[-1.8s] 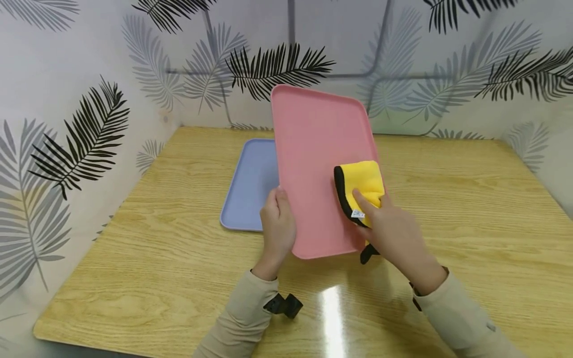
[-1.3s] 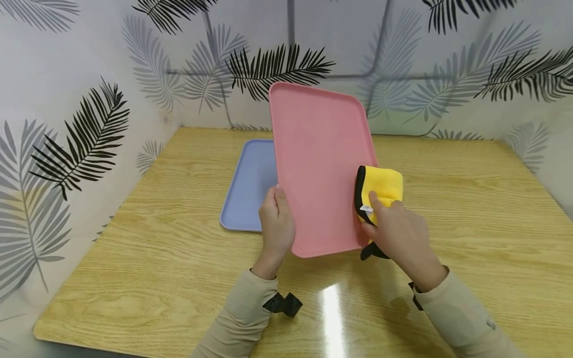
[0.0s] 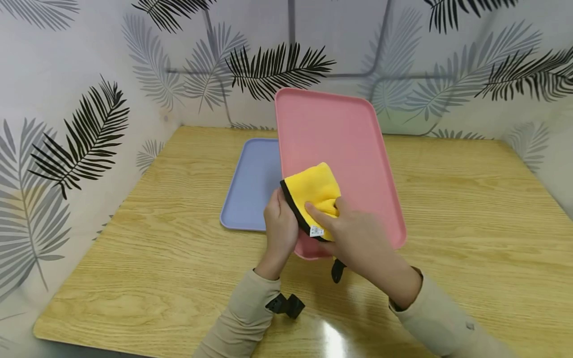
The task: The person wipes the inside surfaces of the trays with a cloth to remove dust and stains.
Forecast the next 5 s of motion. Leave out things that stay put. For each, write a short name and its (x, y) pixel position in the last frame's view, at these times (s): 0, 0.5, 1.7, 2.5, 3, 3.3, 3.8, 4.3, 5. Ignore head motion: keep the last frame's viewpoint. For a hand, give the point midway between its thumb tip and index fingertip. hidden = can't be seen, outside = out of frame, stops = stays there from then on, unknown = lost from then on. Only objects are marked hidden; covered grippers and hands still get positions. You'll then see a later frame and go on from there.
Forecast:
pink plastic tray: (337, 167) (325, 164) (325, 161) (326, 158) (325, 156) (324, 156) (320, 158) stops
yellow cloth with black trim: (314, 200) (358, 198) (327, 206) (315, 213) (324, 210) (333, 208) (352, 205) (370, 205) (383, 204)
left hand: (290, 189) (285, 189) (285, 189) (283, 187) (282, 187) (282, 185) stops
right hand: (308, 226) (348, 216) (317, 225) (310, 235) (322, 234) (329, 230) (344, 227) (361, 223) (371, 215)

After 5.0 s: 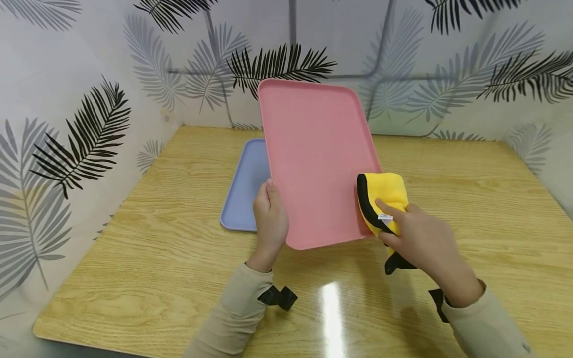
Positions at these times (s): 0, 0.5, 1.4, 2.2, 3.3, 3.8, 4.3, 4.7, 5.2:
pink plastic tray: (320, 160) (322, 165) (336, 175) (348, 181) (357, 182) (363, 181) (368, 181) stops
yellow cloth with black trim: (383, 206) (384, 200) (394, 199) (393, 200) (393, 202) (391, 203) (390, 205) stops
left hand: (279, 185) (282, 183) (295, 186) (309, 184) (318, 184) (323, 184) (325, 185) (329, 187) (332, 188)
right hand: (372, 216) (376, 206) (386, 204) (385, 205) (385, 207) (384, 208) stops

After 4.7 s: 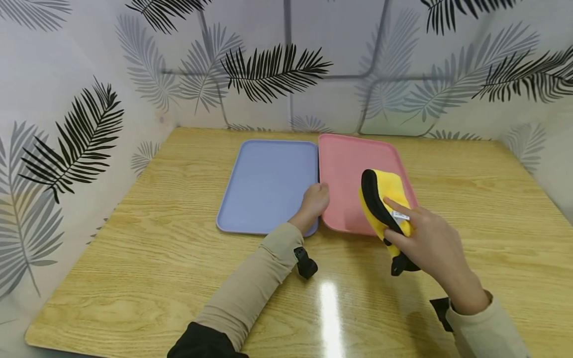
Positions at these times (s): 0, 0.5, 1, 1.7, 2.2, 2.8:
yellow cloth with black trim: (386, 208) (384, 210) (384, 213) (402, 217) (443, 228) (476, 237)
right hand: (379, 212) (378, 214) (378, 216) (394, 221) (429, 229) (461, 243)

